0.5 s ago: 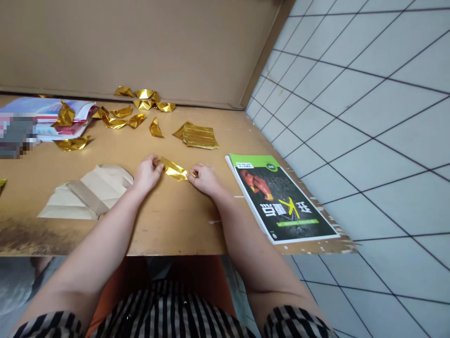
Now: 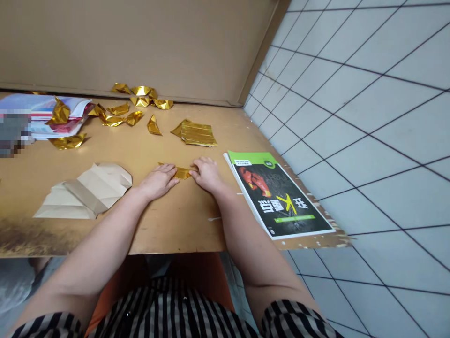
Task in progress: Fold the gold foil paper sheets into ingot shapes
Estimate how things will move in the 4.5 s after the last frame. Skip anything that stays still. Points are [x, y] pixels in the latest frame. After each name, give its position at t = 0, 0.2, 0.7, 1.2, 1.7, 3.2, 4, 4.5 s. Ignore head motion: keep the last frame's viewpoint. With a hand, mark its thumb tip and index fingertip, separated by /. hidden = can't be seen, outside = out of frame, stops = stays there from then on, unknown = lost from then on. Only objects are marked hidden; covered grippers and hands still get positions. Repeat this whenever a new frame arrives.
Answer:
left hand: [177, 180]/[178, 171] [177, 183]/[178, 169] [173, 186]/[173, 169] [167, 177]/[168, 168] [167, 173]/[167, 174] [178, 188]/[181, 173] [178, 187]/[180, 175] [173, 184]/[175, 176]
right hand: [189, 170]/[188, 168] [174, 175]/[172, 165] [166, 185]/[172, 169] [179, 184]/[179, 173] [182, 178]/[183, 179] [180, 172]/[177, 171] [179, 180]/[175, 176] [185, 183]/[178, 178]

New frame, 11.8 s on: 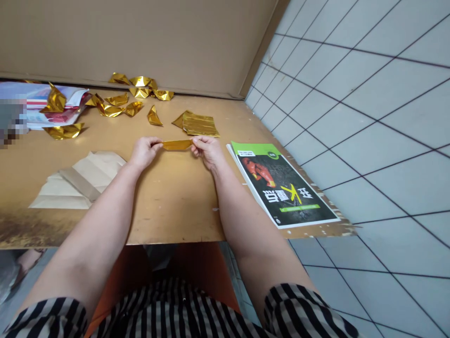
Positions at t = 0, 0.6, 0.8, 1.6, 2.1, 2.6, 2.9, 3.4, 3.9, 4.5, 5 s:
gold foil paper ingot: [177, 146] [175, 144] [175, 143] [181, 149] [178, 147] [178, 148] [177, 149] [173, 142] [123, 118] [122, 123] [122, 123]
creased gold foil sheet with tan back: [79, 180] [79, 180] [79, 180] [79, 180] [79, 180] [79, 180] [79, 180] [79, 180] [79, 180] [91, 182] [119, 176]
left hand: [162, 145]/[164, 145] [164, 146]/[163, 142] [164, 147]/[163, 143] [168, 145]/[167, 148] [167, 146]/[166, 149] [167, 147]/[165, 150] [167, 147]/[166, 150] [159, 142]/[158, 144] [142, 128]/[136, 116] [115, 167]/[101, 149] [140, 177]/[124, 158]
right hand: [187, 135]/[191, 142] [184, 145]/[189, 144] [183, 146]/[189, 143] [192, 147]/[189, 145] [191, 146]/[184, 143] [190, 147]/[182, 144] [190, 148]/[182, 144] [189, 139]/[186, 142] [187, 143]/[184, 146] [181, 150]/[177, 151] [168, 154]/[168, 152]

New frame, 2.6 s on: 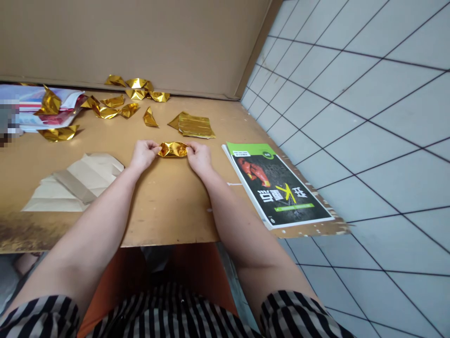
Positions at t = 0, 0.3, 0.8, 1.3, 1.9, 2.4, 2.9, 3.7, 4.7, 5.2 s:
gold foil paper ingot: [173, 149] [173, 150] [168, 143] [118, 119] [117, 124] stops
creased gold foil sheet with tan back: [75, 183] [75, 183] [75, 183] [75, 183] [85, 184] [113, 177] [151, 161] [147, 165] [189, 117] [197, 127]
left hand: [162, 148]/[159, 151] [162, 148]/[161, 151] [154, 144]/[153, 145] [137, 129]/[131, 117] [110, 168]/[95, 150] [136, 178]/[119, 160] [167, 157]/[156, 141] [142, 162]/[130, 152] [148, 132]/[142, 135] [152, 143]/[150, 142]
right hand: [185, 148]/[177, 145] [185, 148]/[177, 145] [183, 140]/[181, 143] [182, 143]/[179, 146] [176, 151]/[173, 152] [163, 155]/[163, 153] [167, 154]/[172, 147] [159, 166]/[157, 154] [194, 120]/[196, 120] [199, 134]/[202, 132]

